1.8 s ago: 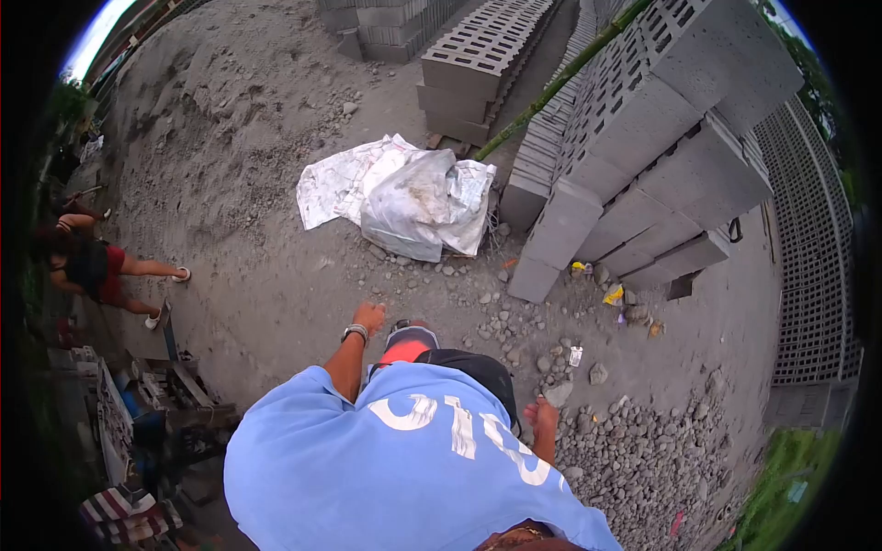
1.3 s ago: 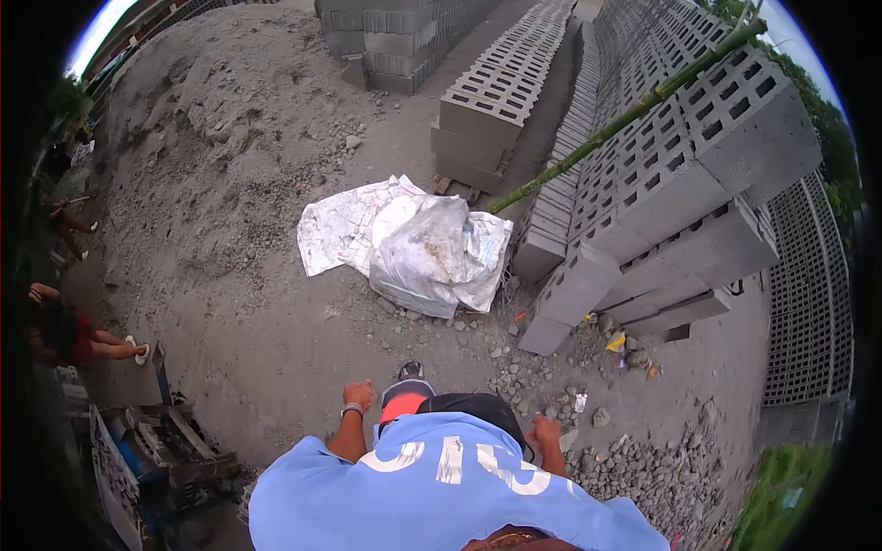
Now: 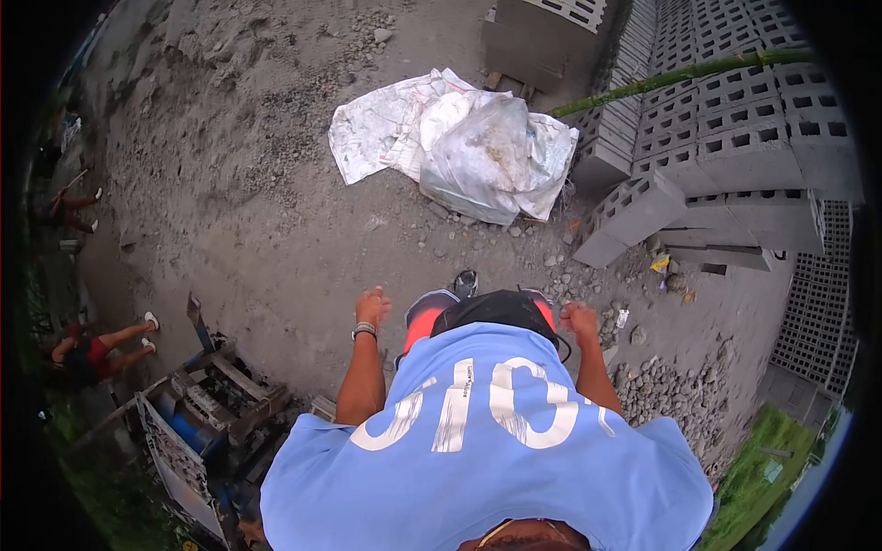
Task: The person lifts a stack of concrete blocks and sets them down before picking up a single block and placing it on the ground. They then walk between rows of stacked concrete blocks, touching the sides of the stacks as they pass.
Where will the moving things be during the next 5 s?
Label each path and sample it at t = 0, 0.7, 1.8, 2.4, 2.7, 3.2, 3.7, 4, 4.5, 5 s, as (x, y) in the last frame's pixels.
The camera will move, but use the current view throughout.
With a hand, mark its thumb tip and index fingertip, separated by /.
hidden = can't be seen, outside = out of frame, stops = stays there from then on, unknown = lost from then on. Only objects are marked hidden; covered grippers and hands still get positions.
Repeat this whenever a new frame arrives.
left hand: (380, 288)/(384, 293) (378, 314)/(373, 314) (299, 174)/(297, 177) (281, 27)/(284, 32) (315, 12)/(318, 16) outside outside outside outside outside
right hand: (568, 303)/(566, 307) (514, 250)/(519, 253) (438, 111)/(442, 119) (406, 19)/(409, 29) (420, 31)/(416, 37) outside outside outside outside outside

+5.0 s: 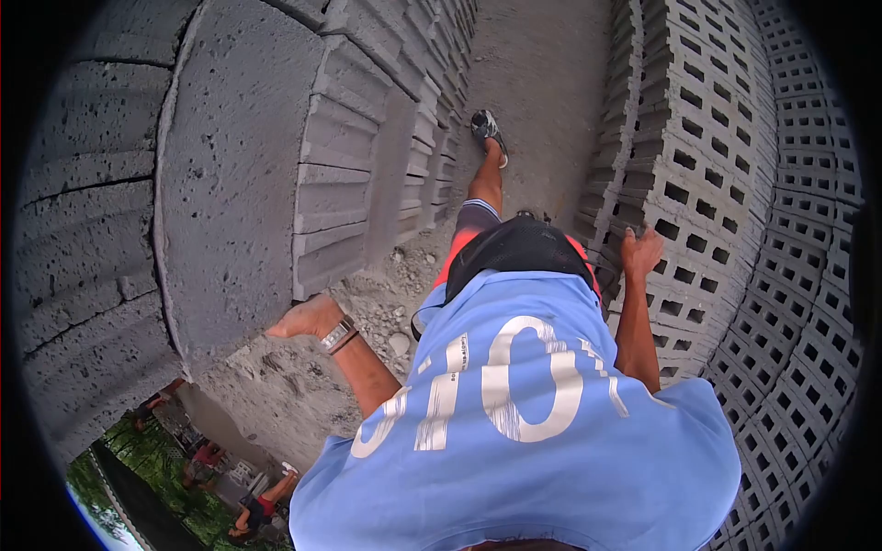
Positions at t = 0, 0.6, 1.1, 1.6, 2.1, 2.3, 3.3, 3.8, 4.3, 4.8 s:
right hand: (628, 232)/(646, 223) (637, 230)/(648, 225) (640, 220)/(647, 226) stops

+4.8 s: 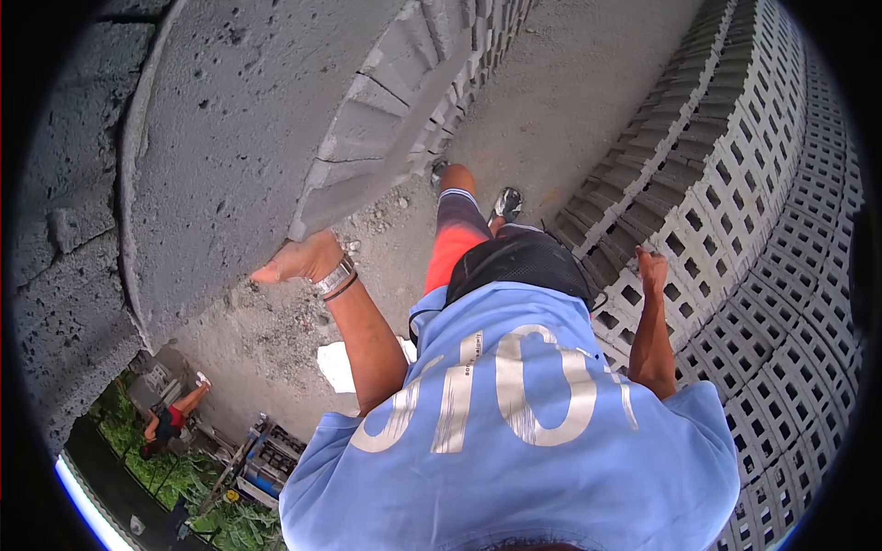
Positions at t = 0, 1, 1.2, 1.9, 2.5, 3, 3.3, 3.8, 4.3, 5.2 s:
left hand: (244, 266)/(227, 232) (442, 171)/(435, 172) (459, 118)/(458, 124) outside outside outside outside outside outside outside
right hand: (640, 249)/(644, 260) (652, 167)/(652, 176) (670, 135)/(669, 144) (749, 71)/(757, 80) (746, 72)/(754, 78) (748, 72)/(756, 79) (751, 72)/(757, 78) (750, 70)/(759, 76) (749, 68)/(759, 75) (738, 15)/(739, 21)

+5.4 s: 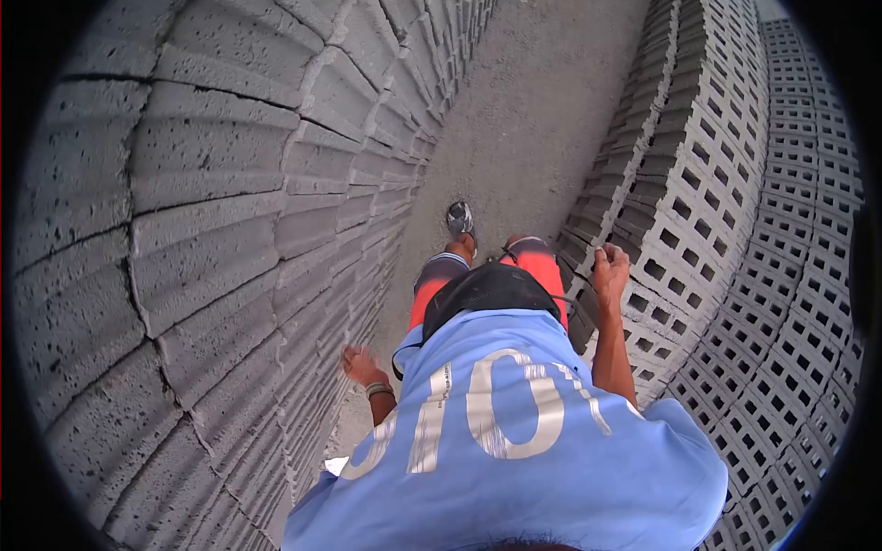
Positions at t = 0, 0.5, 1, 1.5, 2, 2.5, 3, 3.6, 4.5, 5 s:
left hand: (357, 345)/(345, 342) (339, 165)/(318, 164) (274, 33)/(198, 79) (270, 27)/(201, 67) (258, 28)/(194, 71) unknown
right hand: (601, 249)/(608, 245) (670, 164)/(677, 163) (659, 92)/(661, 91) (700, 130)/(700, 132) (632, 23)/(634, 27) (641, 37)/(642, 43) (673, 12)/(673, 22) (668, 8)/(668, 16) outside/(674, 2) outside

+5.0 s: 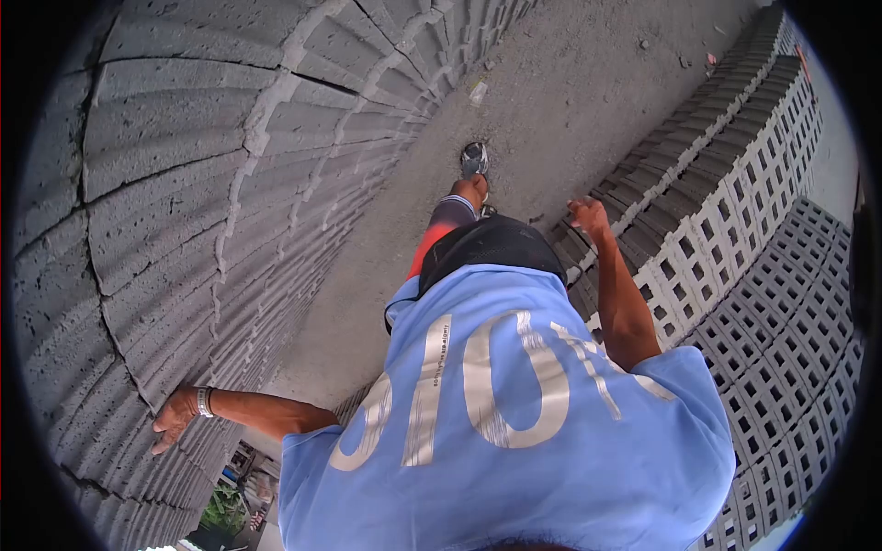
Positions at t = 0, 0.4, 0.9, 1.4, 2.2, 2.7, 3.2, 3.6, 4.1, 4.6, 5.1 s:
left hand: (157, 431)/(154, 447) (107, 459)/(80, 436) unknown
right hand: (571, 204)/(571, 205) (612, 157)/(610, 163) (688, 143)/(683, 151) (681, 120)/(673, 124) (692, 138)/(687, 145) (690, 162)/(685, 168) (684, 143)/(676, 149) (691, 151)/(679, 150) (700, 131)/(691, 132) (707, 131)/(700, 135) (685, 81)/(681, 88)

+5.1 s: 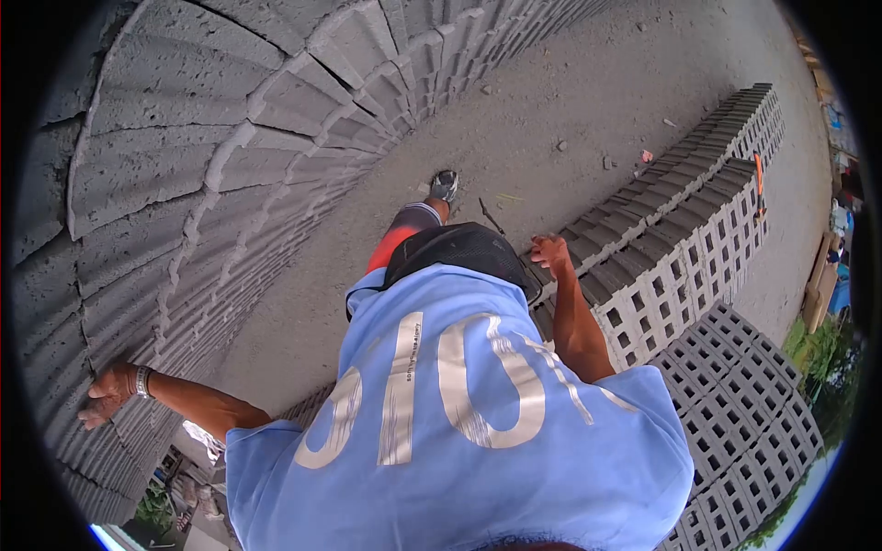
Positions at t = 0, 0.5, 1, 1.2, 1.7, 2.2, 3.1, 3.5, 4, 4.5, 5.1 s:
right hand: (535, 238)/(533, 241) (589, 181)/(585, 186) (664, 187)/(657, 192) (662, 196)/(657, 202) (667, 181)/(659, 187) (651, 206)/(644, 209) (667, 160)/(659, 162) (650, 186)/(646, 191) (671, 133)/(667, 141) (679, 143)/(674, 148) (721, 147)/(713, 153)

